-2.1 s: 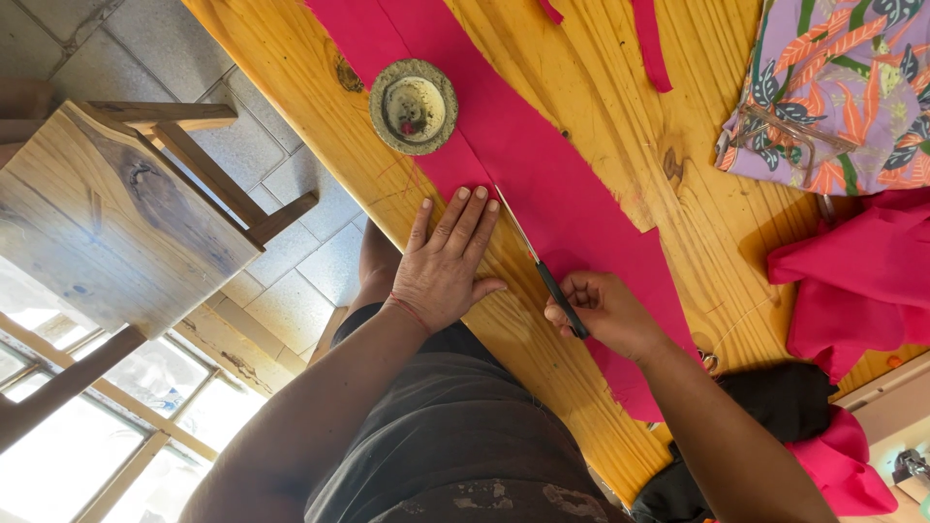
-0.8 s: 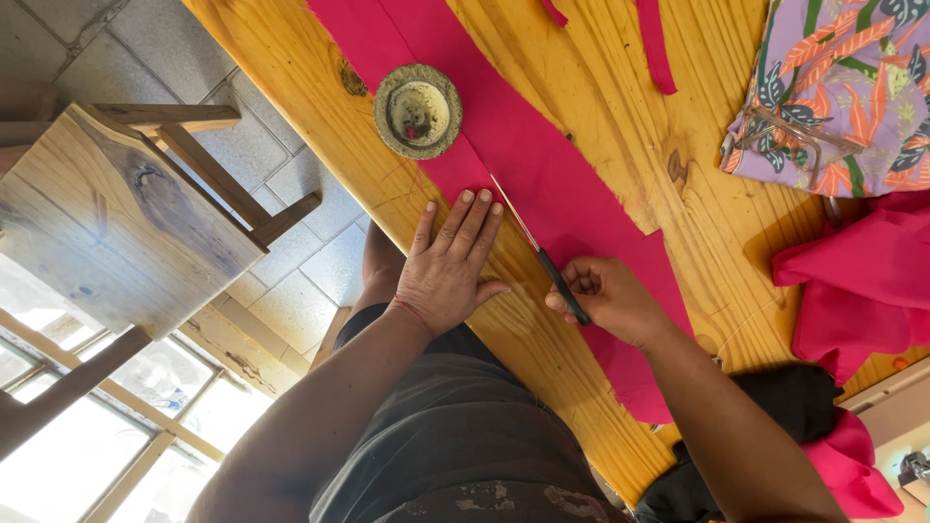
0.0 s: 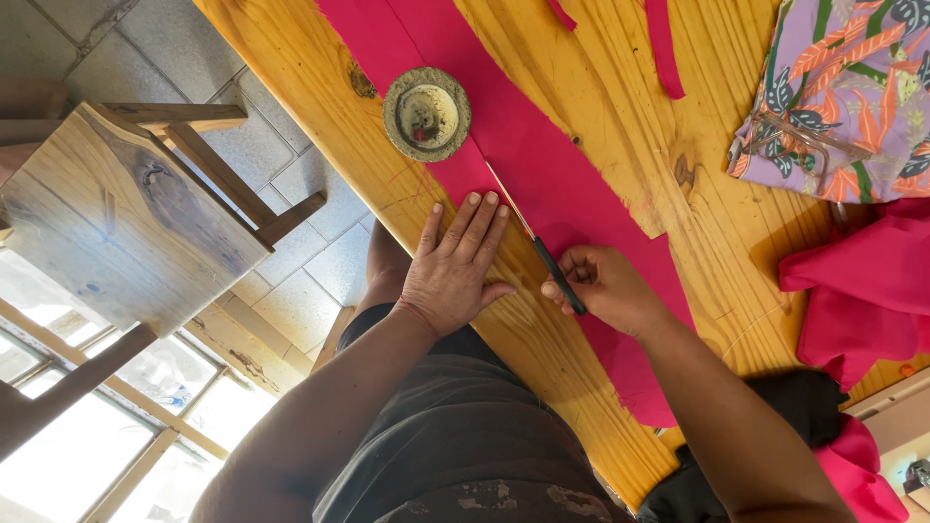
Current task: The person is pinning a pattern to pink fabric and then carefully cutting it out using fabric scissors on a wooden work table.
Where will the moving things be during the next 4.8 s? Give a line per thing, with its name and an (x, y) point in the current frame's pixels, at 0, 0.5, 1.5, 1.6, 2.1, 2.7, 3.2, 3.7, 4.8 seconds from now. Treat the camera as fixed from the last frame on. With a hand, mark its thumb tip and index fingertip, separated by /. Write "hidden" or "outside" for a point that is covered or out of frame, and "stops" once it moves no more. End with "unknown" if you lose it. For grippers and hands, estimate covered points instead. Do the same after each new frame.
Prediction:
black and red handled scissors: (535, 240) (530, 231) (528, 224) (528, 223) (522, 218) (516, 210) (515, 209) (549, 246) (615, 1)
concrete candle holder with pale wax: (426, 115) (426, 115) (426, 115) (426, 115) (426, 115) (426, 115) (426, 115) (426, 115) (593, 55)
right hand: (542, 291)/(551, 284) (535, 283)/(545, 279) (532, 276)/(546, 271) (533, 275)/(546, 270) (529, 270)/(540, 266) (521, 259)/(533, 259) (521, 257)/(530, 258) (560, 302)/(569, 290) (570, 81)/(645, 20)

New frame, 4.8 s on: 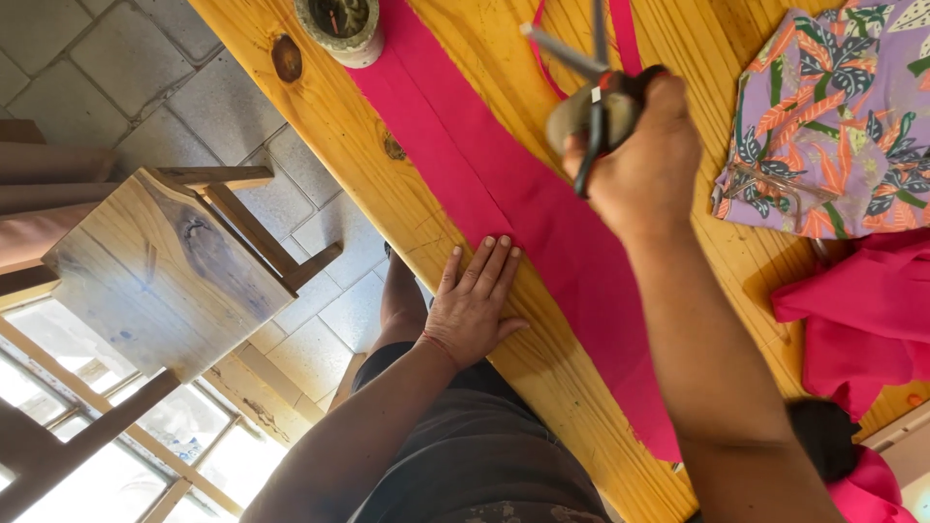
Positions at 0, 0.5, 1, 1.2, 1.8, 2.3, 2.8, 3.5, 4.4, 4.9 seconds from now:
black and red handled scissors: (603, 84) (684, 86) (557, 265) (554, 261) (556, 265) (544, 248) (535, 241) (524, 233) (519, 224) (514, 217)
concrete candle holder with pale wax: (589, 123) (633, 128) stops
right hand: (570, 144)/(628, 97) (614, 164)/(696, 111) (562, 316)/(574, 311) (558, 310)/(572, 309) (562, 314)/(578, 313) (545, 296)/(562, 298) (536, 288)/(554, 290) (523, 278)/(543, 282) (515, 270)/(538, 275) (507, 263)/(531, 269)

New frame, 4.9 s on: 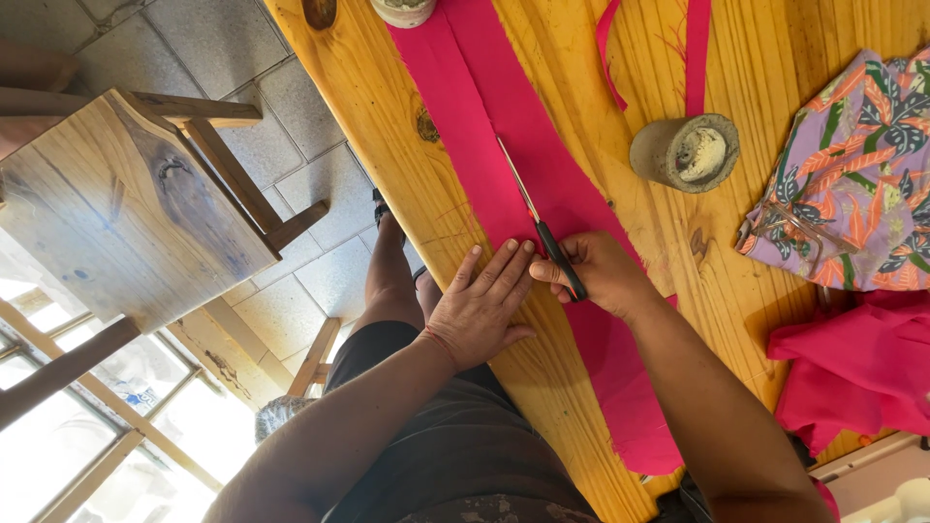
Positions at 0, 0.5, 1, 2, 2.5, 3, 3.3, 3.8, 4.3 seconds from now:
black and red handled scissors: (539, 222) (536, 213) (532, 203) (525, 185) (522, 174) (519, 167) (514, 159) (511, 149) (505, 136)
right hand: (525, 270)/(547, 279) (523, 261)/(545, 272) (516, 251)/(540, 264) (507, 235)/(535, 248) (503, 221)/(529, 236) (501, 213)/(528, 230) (499, 205)/(525, 222) (497, 196)/(523, 213) (487, 185)/(528, 215)

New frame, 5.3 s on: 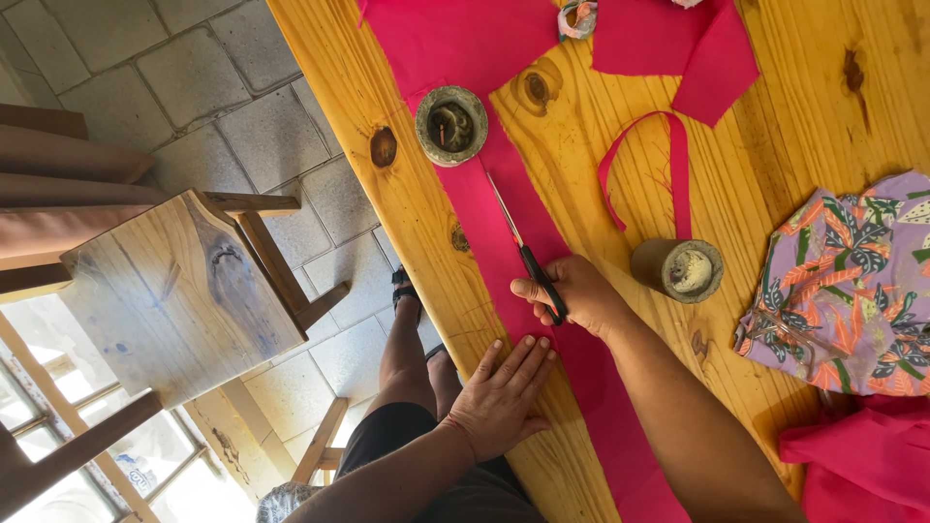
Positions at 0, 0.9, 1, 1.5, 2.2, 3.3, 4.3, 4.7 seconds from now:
black and red handled scissors: (523, 247) (523, 249) (523, 248) (522, 246) (516, 235) (511, 228) (600, 325) (628, 361)
left hand: (554, 426)/(554, 355) (553, 427)/(554, 355) (554, 426)/(554, 355) (554, 427)/(553, 355) (551, 426)/(552, 356) (550, 426)/(553, 356) (542, 445)/(553, 359) (486, 331)/(481, 288)
right hand: (508, 286)/(544, 311) (508, 290)/(548, 315) (507, 289)/(547, 314) (506, 286)/(543, 314) (500, 273)/(536, 296) (493, 265)/(528, 289) (600, 372)/(622, 370) (629, 410)/(653, 392)

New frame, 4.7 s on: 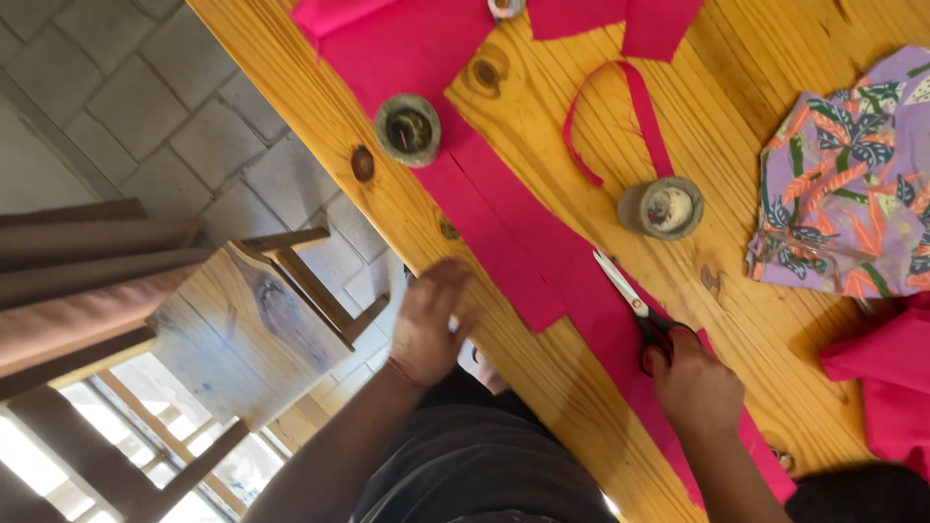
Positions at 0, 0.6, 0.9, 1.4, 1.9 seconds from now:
long pink fabric piece: (482, 189) (482, 189) (425, 106) (388, 33) (432, 112)
left hand: (480, 308)/(468, 271) outside outside outside (358, 154)/(410, 104)
right hand: (652, 359)/(673, 338) (422, 194)/(449, 97) (402, 181)/(420, 100) (395, 170)/(417, 101) (397, 170)/(412, 96)

